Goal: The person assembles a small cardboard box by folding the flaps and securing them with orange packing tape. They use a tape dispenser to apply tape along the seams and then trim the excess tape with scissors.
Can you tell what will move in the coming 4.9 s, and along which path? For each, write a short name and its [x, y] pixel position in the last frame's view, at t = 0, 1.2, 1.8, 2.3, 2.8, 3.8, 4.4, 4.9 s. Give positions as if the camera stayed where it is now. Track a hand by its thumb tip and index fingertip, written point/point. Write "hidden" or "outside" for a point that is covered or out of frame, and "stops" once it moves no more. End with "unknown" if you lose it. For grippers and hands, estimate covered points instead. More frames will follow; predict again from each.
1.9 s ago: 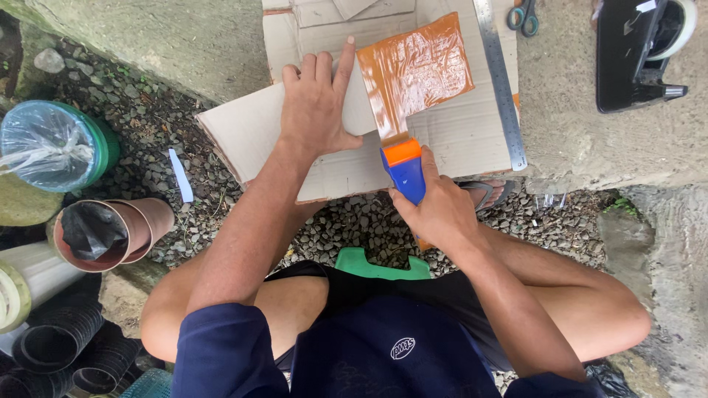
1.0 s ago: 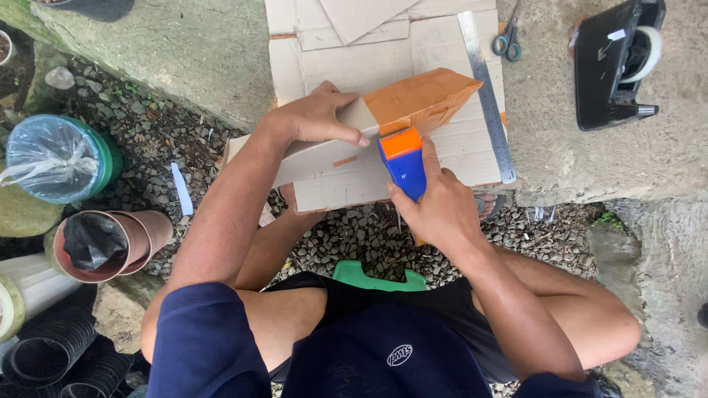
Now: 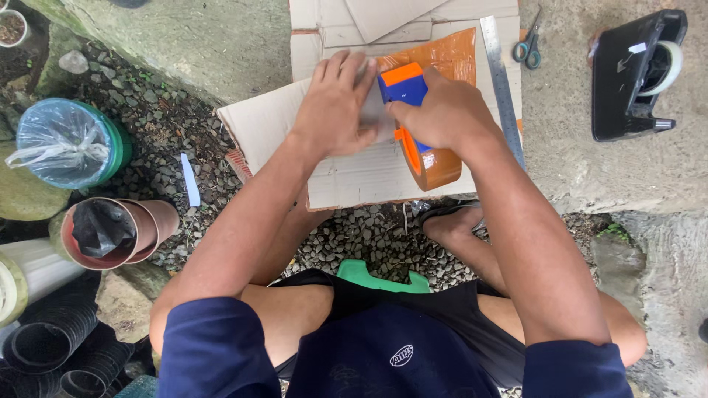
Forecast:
triangular cardboard box with orange tape: [348, 105] [348, 102] [348, 102] [351, 100] [362, 93] [360, 145] [361, 135] [363, 114]
blue and orange packing tape dispenser: [418, 124] [434, 194] [426, 191] [428, 188] [588, 167] [467, 194] [455, 150] [445, 136]
left hand: [376, 119]/[370, 59] [382, 138]/[361, 41] [385, 143]/[361, 40] [373, 145]/[366, 41] [430, 108]/[395, 66] [390, 143]/[381, 117] [379, 115]/[368, 75] [394, 153]/[371, 68]
right hand: [391, 109]/[431, 70] [413, 198]/[444, 150] [409, 194]/[445, 152] [410, 189]/[438, 144] [543, 135]/[554, 85] [445, 182]/[458, 140] [427, 138]/[447, 103] [416, 124]/[446, 85]

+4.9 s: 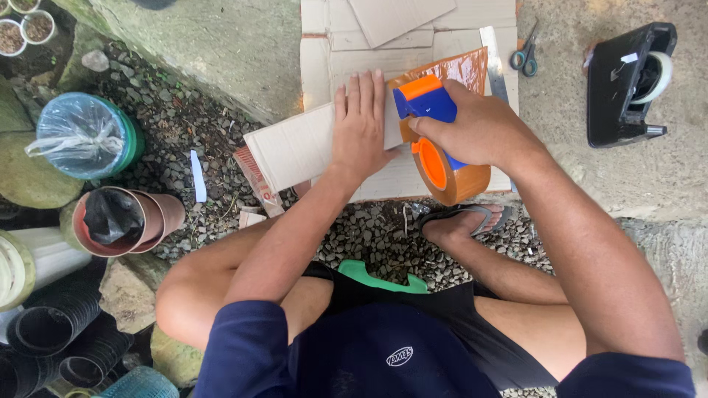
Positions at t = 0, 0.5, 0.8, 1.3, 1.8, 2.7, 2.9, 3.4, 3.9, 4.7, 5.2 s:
triangular cardboard box with orange tape: [365, 119] [362, 118] [364, 116] [363, 113] [364, 114] [364, 97] [363, 101] [403, 127] [473, 122] [393, 129] [400, 126]
blue and orange packing tape dispenser: [440, 138] [441, 167] [444, 194] [435, 193] [435, 182] [491, 162] [496, 159] [532, 176] stops
left hand: [394, 157]/[373, 76] [381, 147]/[372, 71] [380, 145]/[373, 70] [379, 143]/[374, 64] [381, 144]/[376, 62] [402, 124]/[381, 49] [401, 127]/[391, 53] [435, 180]/[505, 224] [439, 253]/[408, 173] [363, 194]/[375, 164] [374, 159]/[390, 144]
right hand: [413, 127]/[443, 93] [423, 173]/[452, 120] [427, 201]/[452, 148] [417, 197]/[451, 150] [414, 180]/[430, 150] [444, 172]/[472, 134] [451, 188]/[497, 149] [510, 198]/[462, 164] [460, 209]/[469, 179] [464, 266]/[488, 215] [465, 188]/[460, 185]

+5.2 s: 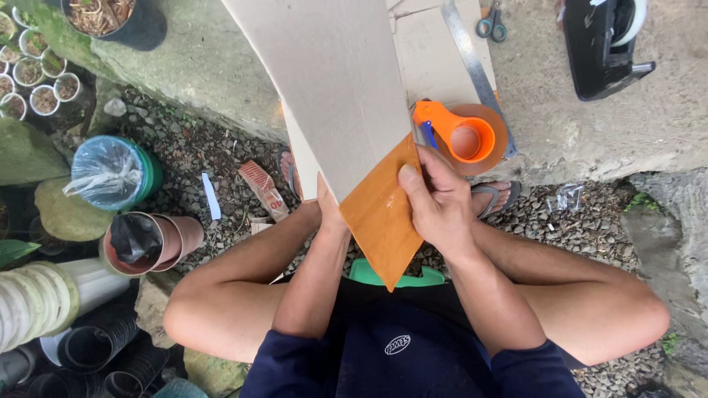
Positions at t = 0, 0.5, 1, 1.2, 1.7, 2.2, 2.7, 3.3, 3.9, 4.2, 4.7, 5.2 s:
triangular cardboard box with orange tape: [348, 122] [342, 109] [405, 113] [411, 117] [382, 106] [384, 97] [385, 110] [385, 167] [365, 172] [387, 183] [407, 163] [397, 166]
left hand: [337, 158]/[353, 143] [336, 176]/[351, 173] [393, 201]/[385, 163] [410, 203]/[354, 144] [410, 212]/[345, 167] [406, 192]/[328, 146] [376, 214]/[302, 20] [396, 217]/[344, 90] [340, 218]/[363, 101] [348, 199]/[388, 110] [349, 123]/[379, 91] [338, 126]/[374, 83]
right hand: [411, 170]/[410, 168] [380, 217]/[417, 148] [430, 187]/[432, 173] [444, 173]/[434, 161] [420, 181]/[424, 160] [391, 167]/[390, 156] [405, 159]/[403, 133] [443, 197]/[434, 122] [425, 253]/[440, 150] [487, 143]/[471, 78] [471, 91]/[471, 75] [512, 131]/[493, 102]

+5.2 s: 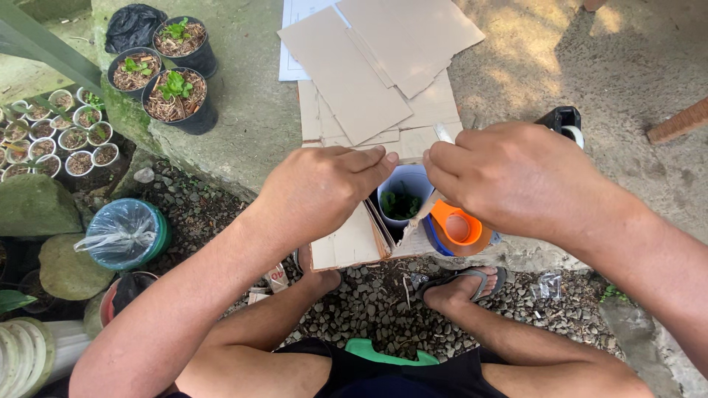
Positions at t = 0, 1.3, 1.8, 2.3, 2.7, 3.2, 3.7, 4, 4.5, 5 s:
triangular cardboard box with orange tape: [400, 205] [404, 203] [403, 204] [399, 208] [401, 211] [389, 219] [358, 225] [360, 222] stops
left hand: [365, 180]/[388, 158] [386, 172]/[389, 160] [380, 170]/[388, 163] [372, 170]/[382, 164] [399, 279]/[347, 157] [362, 263]/[374, 179] [353, 259]/[335, 194] [356, 251]/[342, 196] [359, 245]/[352, 238] [361, 246]/[358, 239]
right hand: [464, 185]/[452, 167] [415, 163]/[423, 153] [408, 161]/[413, 156] [405, 166]/[412, 162] [409, 168]/[414, 169] [406, 254]/[408, 238] [408, 258]/[417, 237] [411, 252]/[417, 242] [394, 253]/[408, 235] [392, 242]/[409, 240]

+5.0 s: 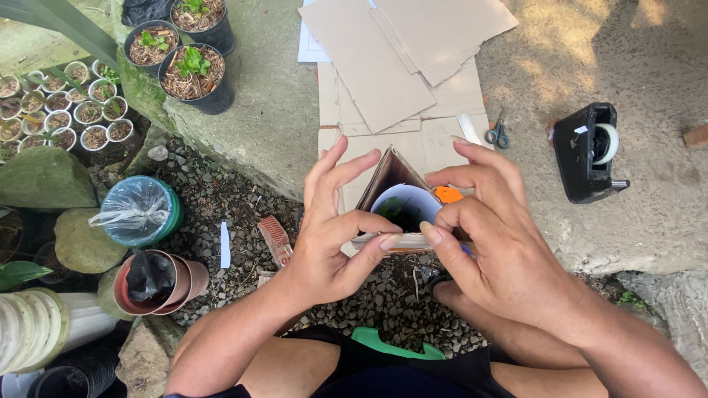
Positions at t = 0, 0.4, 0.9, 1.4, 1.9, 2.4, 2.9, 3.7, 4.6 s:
triangular cardboard box with orange tape: [398, 210] [393, 212] [395, 215] [395, 222] [396, 223] [399, 224] [399, 224] [403, 221] [402, 232]
left hand: [392, 235]/[390, 228] [387, 233]/[377, 237] [393, 245]/[394, 233] [403, 268]/[402, 242] [405, 274]/[402, 253] [401, 265]/[392, 255] [403, 268]/[395, 257] [410, 266]/[403, 252] [380, 273]/[375, 261]
right hand: [427, 235]/[446, 233] [429, 254]/[424, 238] [426, 256]/[428, 237] [420, 263]/[419, 249] [422, 268]/[423, 247] [431, 272]/[442, 259] [437, 273]/[448, 251] [434, 270]/[438, 255] [412, 285]/[415, 268]

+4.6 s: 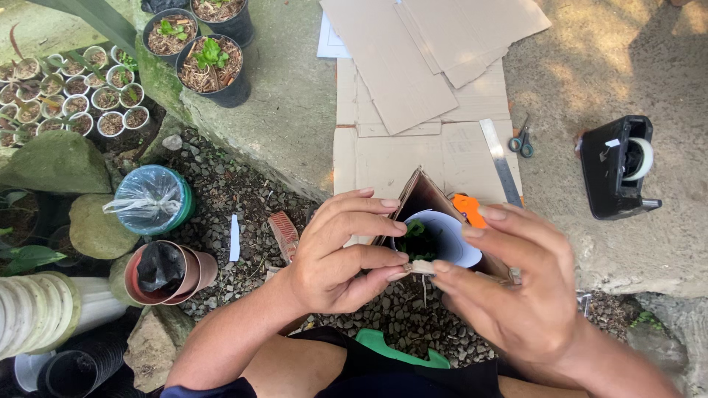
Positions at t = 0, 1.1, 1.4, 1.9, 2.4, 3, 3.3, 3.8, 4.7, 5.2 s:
triangular cardboard box with orange tape: [429, 232] [433, 228] [431, 224] [452, 205] [472, 188] [475, 166] [475, 170] [462, 171] [441, 202] [436, 228]
left hand: [404, 273]/[400, 261] [411, 271]/[404, 261] [414, 269]/[407, 255] [463, 171]/[485, 166] [467, 144]/[492, 141] [434, 119]/[465, 108] [430, 134]/[457, 124] [491, 123]/[492, 110] [474, 184]/[488, 157] [415, 288]/[438, 147]
right hand: [436, 286]/[441, 270] [432, 276]/[443, 258] [446, 275]/[460, 259] [483, 232]/[501, 203] [524, 163]/[515, 149] [531, 133]/[521, 114] [559, 138]/[532, 125] [546, 164]/[508, 147] [389, 262]/[484, 189] [422, 254]/[440, 201]

